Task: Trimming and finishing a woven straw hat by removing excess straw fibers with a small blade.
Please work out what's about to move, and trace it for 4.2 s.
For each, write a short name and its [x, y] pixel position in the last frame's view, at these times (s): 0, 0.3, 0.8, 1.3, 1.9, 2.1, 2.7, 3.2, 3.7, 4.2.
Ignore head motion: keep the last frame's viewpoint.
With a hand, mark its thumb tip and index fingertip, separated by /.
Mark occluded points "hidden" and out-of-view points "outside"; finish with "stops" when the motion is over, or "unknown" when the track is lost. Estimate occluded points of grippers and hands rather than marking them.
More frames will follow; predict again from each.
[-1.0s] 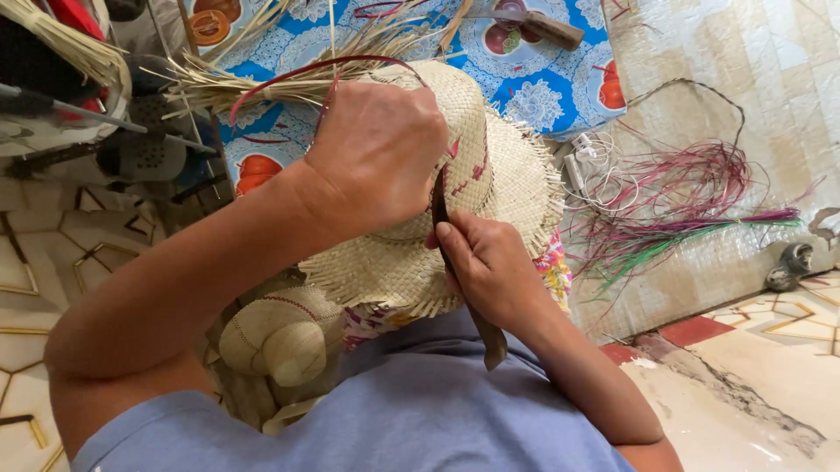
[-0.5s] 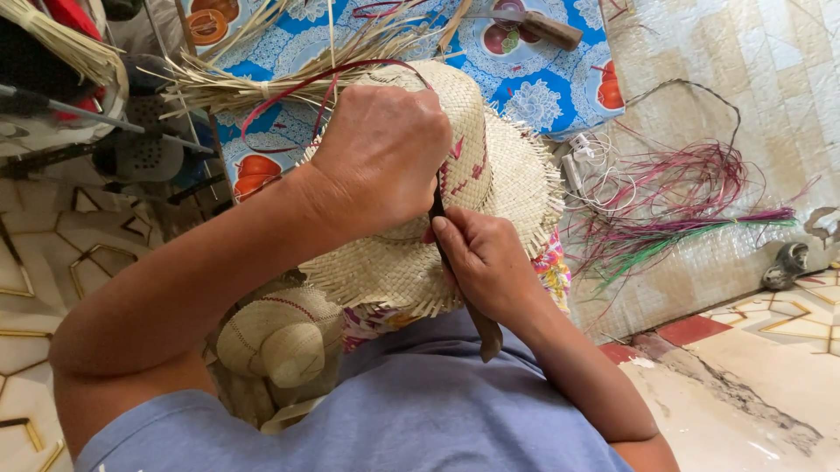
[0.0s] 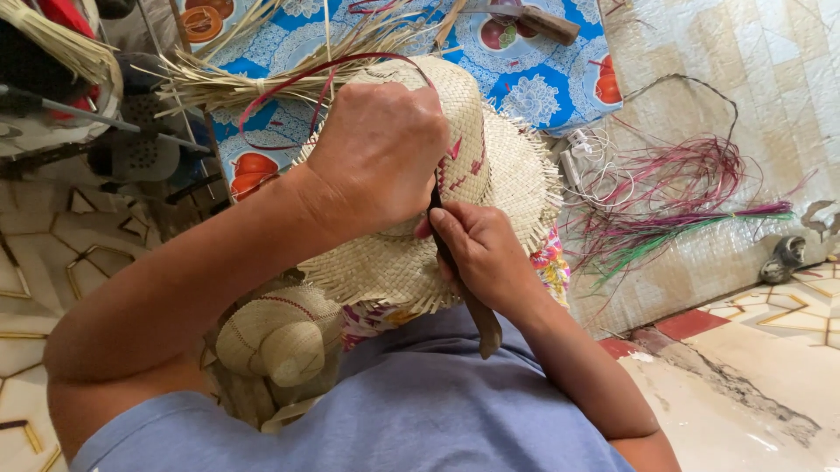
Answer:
dark curved pointed blade tool: [461, 275] [460, 283] [554, 182] [501, 199] [715, 154] [751, 147] [553, 222] [553, 216] [542, 210] [524, 208]
thin red straw strip: [328, 63] [335, 50] [423, 25] [444, 56] [543, 166] [493, 184] [485, 208] [485, 201] [477, 195] [482, 205]
left hand: [418, 154]/[418, 140] [439, 183]/[441, 196] [443, 173]/[451, 180] [451, 204]/[409, 217] [385, 185]/[345, 214] [416, 188]/[367, 209] [421, 148]/[408, 180] [437, 155]/[413, 180] [423, 155]/[410, 179] [414, 150]/[409, 178]
right hand: [433, 212]/[420, 241] [439, 219]/[451, 261] [516, 183]/[504, 178] [462, 206]/[467, 198] [678, 159]/[681, 158] [696, 156]/[688, 123] [510, 232]/[545, 263] [508, 224]/[542, 258] [498, 212]/[526, 252] [486, 209]/[511, 241]

